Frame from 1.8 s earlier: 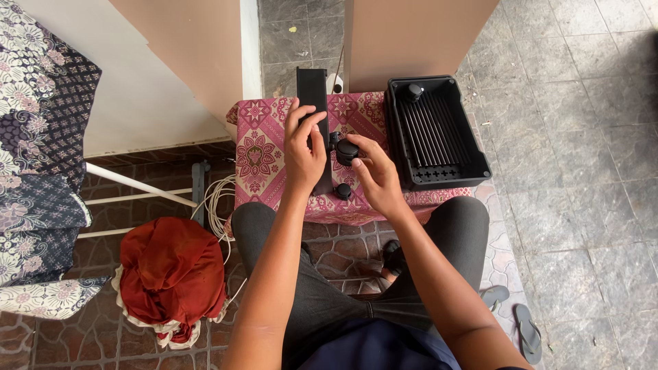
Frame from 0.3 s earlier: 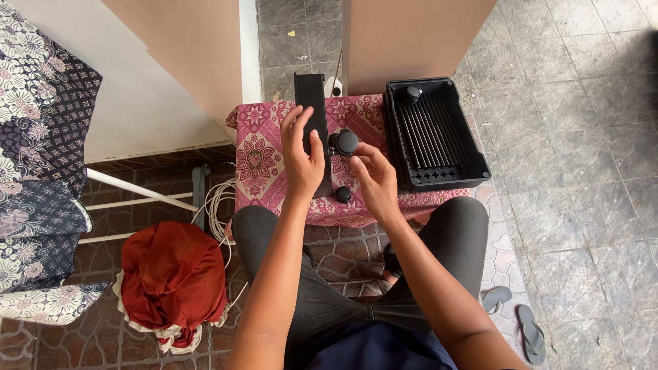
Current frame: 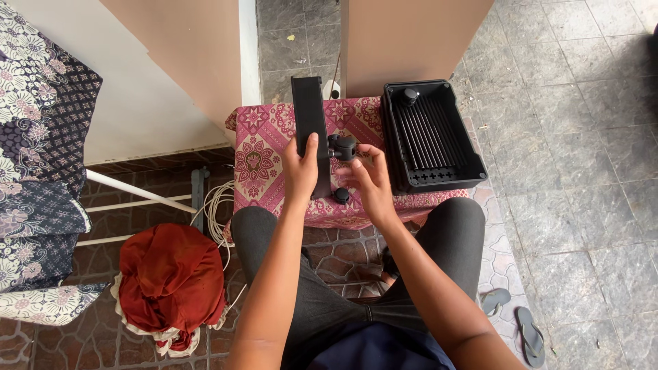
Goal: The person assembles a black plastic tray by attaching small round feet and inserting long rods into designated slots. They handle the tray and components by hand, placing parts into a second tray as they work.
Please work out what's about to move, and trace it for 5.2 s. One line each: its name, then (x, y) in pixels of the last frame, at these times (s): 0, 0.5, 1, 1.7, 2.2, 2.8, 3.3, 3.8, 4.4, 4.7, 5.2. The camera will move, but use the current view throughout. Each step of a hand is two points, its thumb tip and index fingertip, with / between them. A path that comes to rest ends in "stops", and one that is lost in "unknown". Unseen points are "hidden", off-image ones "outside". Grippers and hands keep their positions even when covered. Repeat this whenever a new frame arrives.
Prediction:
black perforated plastic tray with wheels: (311, 134) (311, 137) (319, 135) (324, 131) (320, 129) (315, 129) (323, 132) stops
small black caster wheel: (409, 97) (409, 97) (409, 97) (409, 97) (409, 97) (409, 97) (409, 97) (409, 97) (414, 108) stops
left hand: (315, 134)/(318, 140) (319, 168)/(318, 156) (325, 185)/(321, 172) (333, 192)/(321, 198) (331, 190)/(320, 194) (328, 191)/(316, 179) (335, 192)/(312, 177) (411, 154)/(411, 143) (413, 117)/(406, 102) (413, 120)/(405, 107) (418, 115)/(409, 105)
right hand: (354, 161)/(358, 143) (341, 180)/(336, 171) (339, 193)/(338, 184) (346, 202)/(346, 176) (338, 204)/(341, 177) (348, 199)/(351, 176) (355, 197)/(363, 170) (428, 143)/(425, 138) (416, 119)/(423, 101) (418, 120)/(422, 105) (425, 117)/(431, 100)

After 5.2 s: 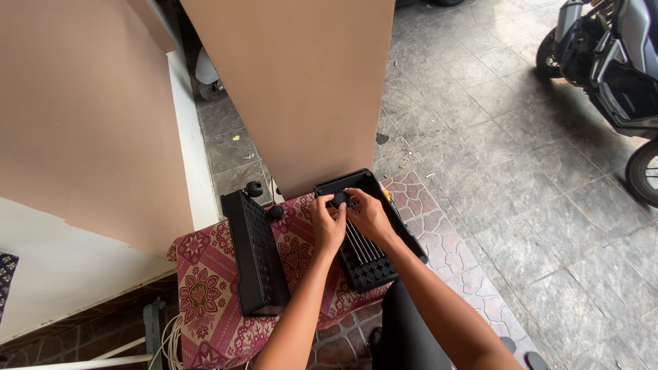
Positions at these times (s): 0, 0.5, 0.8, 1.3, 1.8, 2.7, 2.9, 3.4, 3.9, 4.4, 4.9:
black perforated plastic tray with wheels: (255, 254) (255, 254) (255, 254) (241, 260) (240, 254) (246, 245) stops
small black caster wheel: (340, 200) (303, 294) (312, 311) (294, 303) (288, 295) (309, 290) (305, 288) (295, 290) stops
left hand: (342, 205)/(330, 197) (296, 314)/(290, 298) (289, 342)/(290, 332) (246, 300)/(226, 293) (252, 287)/(239, 288) (269, 275)/(261, 277) (262, 270)/(259, 270) (262, 271)/(261, 272) (263, 270)/(263, 277) (263, 275)/(261, 282) (263, 277)/(265, 282)
right hand: (347, 208)/(348, 190) (296, 305)/(296, 289) (305, 319)/(302, 309) (283, 316)/(286, 299) (288, 294)/(282, 291) (304, 287)/(300, 278) (298, 288)/(294, 280) (290, 285)/(284, 286) (289, 284)/(283, 285) (289, 286)/(285, 289) (288, 295)/(285, 293)

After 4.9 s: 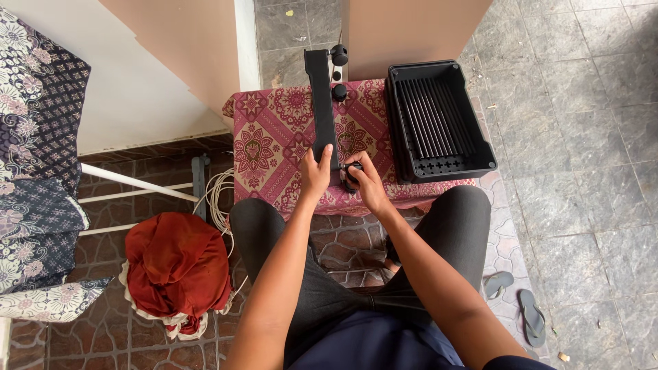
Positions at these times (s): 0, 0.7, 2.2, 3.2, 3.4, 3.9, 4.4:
black perforated plastic tray with wheels: (323, 113) (322, 114) (321, 114) (337, 118) (327, 112) (326, 117) (332, 130)
left hand: (329, 146)/(325, 155) (329, 146)/(325, 153) (329, 145)/(326, 150) (335, 150)/(331, 157) (331, 149)/(328, 152) (338, 153)/(333, 156) (369, 188)/(355, 161)
right hand: (351, 167)/(348, 165) (348, 167)/(348, 165) (393, 154)/(375, 152) (368, 165)/(361, 158) (373, 161)/(364, 155) (358, 172)/(365, 154) (359, 156)/(353, 152)

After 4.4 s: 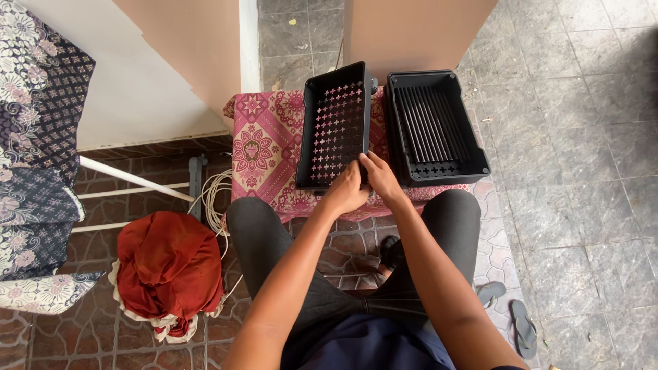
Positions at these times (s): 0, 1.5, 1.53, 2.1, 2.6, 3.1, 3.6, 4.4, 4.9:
black perforated plastic tray with wheels: (335, 128) (341, 126) (341, 125) (340, 131) (340, 131) (339, 131) (329, 142) (331, 136) (334, 134)
left hand: (369, 187)/(357, 161) (322, 176)/(320, 177) (322, 177)/(320, 177) (330, 193)/(320, 184) (321, 194)/(315, 182) (300, 176)/(303, 168) (280, 118)/(262, 96) (295, 156)/(293, 162) (309, 173)/(298, 168)
right hand: (360, 155)/(355, 151) (361, 190)/(369, 170) (362, 189)/(369, 171) (356, 194)/(374, 167) (367, 174)/(368, 174) (373, 174)/(371, 171) (383, 177)/(376, 182) (365, 178)/(360, 177) (363, 176)/(362, 175)

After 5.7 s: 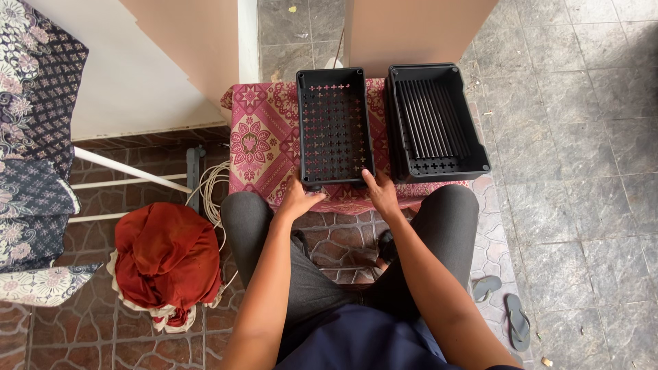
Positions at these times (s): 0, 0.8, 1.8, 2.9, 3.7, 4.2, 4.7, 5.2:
long black rod: hidden hidden hidden hidden (372, 135) (324, 155) (317, 175) (361, 173)
left hand: (321, 192)/(300, 165) (318, 175)/(303, 156) (367, 181)/(372, 175) (415, 152)/(419, 140) (381, 146)/(376, 129) (335, 168)/(335, 155) (304, 147)/(314, 156) (352, 178)/(363, 180)
right hand: (364, 171)/(368, 165) (365, 170)/(370, 159) (409, 181)/(408, 171) (421, 148)/(429, 147) (403, 188)/(403, 185) (352, 209)/(352, 208) (347, 226)/(341, 229) (362, 167)/(354, 157)

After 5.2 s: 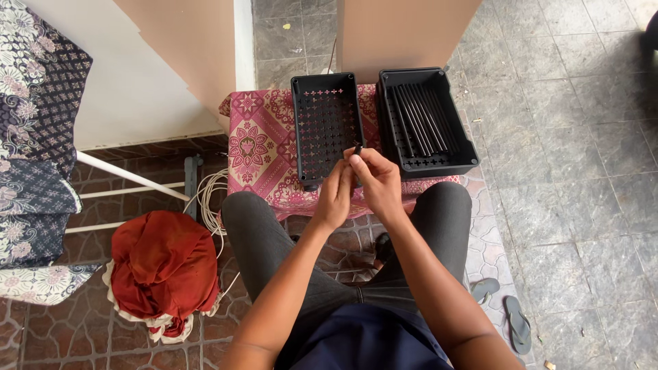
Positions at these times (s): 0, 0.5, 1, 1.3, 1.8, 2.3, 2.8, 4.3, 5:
long black rod: (356, 164) (382, 166) (377, 151) (381, 144) (388, 157) (384, 168) (380, 167) (351, 168) (319, 157)
left hand: (348, 169)/(358, 171) (356, 208)/(353, 229) (338, 189)/(345, 214) (342, 191)/(343, 212) (338, 192)/(340, 210) (333, 188)/(344, 207) (331, 184)/(336, 177) (309, 185)/(299, 169) (307, 183)/(299, 169)
right hand: (357, 158)/(349, 150) (413, 120)/(398, 132) (400, 113)/(385, 126) (404, 112)/(388, 127) (422, 132)/(401, 140) (418, 150)/(402, 153) (412, 151)/(400, 155) (362, 160)/(362, 160) (314, 151)/(320, 151)

